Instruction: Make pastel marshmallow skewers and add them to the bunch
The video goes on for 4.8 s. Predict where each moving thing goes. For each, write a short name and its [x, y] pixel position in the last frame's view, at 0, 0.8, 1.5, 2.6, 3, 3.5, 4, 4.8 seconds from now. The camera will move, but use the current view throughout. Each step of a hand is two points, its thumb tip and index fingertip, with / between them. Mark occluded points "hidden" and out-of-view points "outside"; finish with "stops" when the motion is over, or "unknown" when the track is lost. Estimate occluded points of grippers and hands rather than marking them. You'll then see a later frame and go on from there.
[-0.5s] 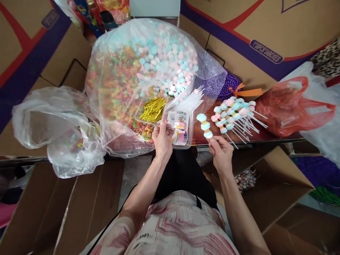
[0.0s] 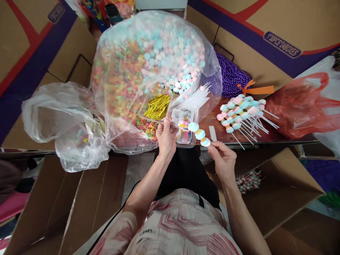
pastel blue marshmallow skewer: [200, 135] [202, 136] [204, 137] [187, 122] [190, 121] [221, 121] [204, 145] [196, 146]
clear printed candy wrapper: [179, 125] [180, 127] [179, 127] [179, 133] [182, 132] [180, 130] [176, 131] [176, 131]
left hand: [168, 116]/[168, 125] [169, 117]/[169, 124] [168, 118]/[169, 127] [173, 125]/[174, 134] [176, 127]/[177, 134] [164, 120]/[166, 127] [160, 116]/[164, 127] [158, 120]/[163, 127]
right hand: [208, 146]/[206, 147] [213, 146]/[211, 149] [215, 147]/[213, 150] [196, 135]/[193, 140] [197, 135]/[194, 138] [220, 135]/[218, 138] [213, 158]/[208, 158] [209, 156]/[205, 158]

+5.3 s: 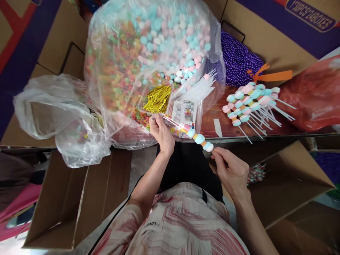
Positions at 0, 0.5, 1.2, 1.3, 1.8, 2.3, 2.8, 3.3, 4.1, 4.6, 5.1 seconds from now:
pastel blue marshmallow skewer: [200, 140] [198, 140] [195, 137] [196, 136] [194, 135] [191, 134] [188, 131] [187, 131] [191, 133] [189, 131] [193, 131]
clear printed candy wrapper: [175, 124] [178, 127] [179, 124] [180, 125] [180, 122] [182, 119] [180, 119] [180, 118] [182, 120] [178, 119] [183, 121]
left hand: [156, 113]/[160, 122] [160, 117]/[163, 124] [162, 114]/[168, 121] [167, 115]/[172, 120] [186, 122]/[187, 124] [185, 118]/[191, 124] [181, 117]/[190, 124] [184, 118]/[191, 125] [192, 122]/[192, 127] [189, 119]/[190, 125] [195, 122]/[195, 127]
right hand: [214, 153]/[210, 153] [213, 151]/[208, 152] [208, 148]/[206, 153] [208, 148]/[205, 152] [206, 147]/[203, 152] [201, 145]/[200, 153] [200, 146]/[191, 134] [199, 147]/[188, 133] [203, 142]/[201, 143] [191, 142]/[198, 128] [193, 137]/[196, 129]

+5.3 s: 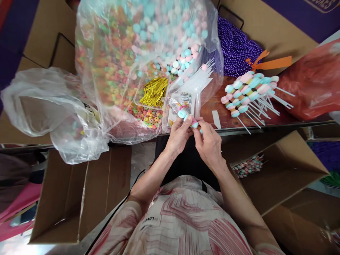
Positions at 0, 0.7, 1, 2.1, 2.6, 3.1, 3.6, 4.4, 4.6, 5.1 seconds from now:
pastel blue marshmallow skewer: [193, 123] [188, 122] [185, 120] [181, 120] [183, 116] [187, 113] [178, 120] [186, 110] [188, 108] [189, 111]
clear printed candy wrapper: [182, 113] [176, 110] [181, 108] [175, 109] [178, 108] [183, 103] [173, 113] [184, 105] [186, 102] [187, 106]
left hand: [195, 114]/[194, 119] [187, 111]/[188, 116] [192, 110]/[193, 117] [178, 106]/[184, 113] [185, 109]/[191, 119] [180, 108]/[189, 111] [168, 92]/[172, 100] [189, 112]/[192, 117] [187, 115]/[185, 119] [189, 116]/[187, 122]
right hand: [195, 128]/[194, 123] [196, 134]/[197, 127] [196, 137]/[190, 139] [191, 137]/[186, 135] [191, 131]/[186, 128] [194, 131]/[189, 126] [189, 136]/[184, 132] [193, 127]/[189, 124] [195, 128]/[191, 126] [195, 135]/[190, 129]

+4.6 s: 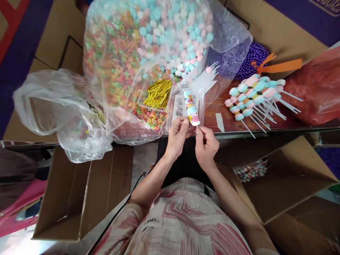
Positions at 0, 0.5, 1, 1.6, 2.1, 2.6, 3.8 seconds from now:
pastel blue marshmallow skewer: [192, 111] [192, 114] [195, 116] [189, 114] [186, 114] [191, 111] [178, 112]
clear printed candy wrapper: [190, 105] [191, 109] [192, 109] [187, 110] [185, 113] [191, 111] [178, 112]
left hand: [190, 118]/[188, 122] [192, 119]/[190, 125] [197, 120]/[193, 124] [192, 124]/[188, 132] [186, 125]/[184, 134] [195, 127]/[191, 129] [188, 122]/[191, 123]
right hand: [198, 131]/[194, 129] [198, 138]/[193, 132] [200, 139]/[195, 133] [197, 137]/[193, 133] [195, 133]/[191, 137] [194, 141]/[192, 147] [188, 141]/[187, 146]

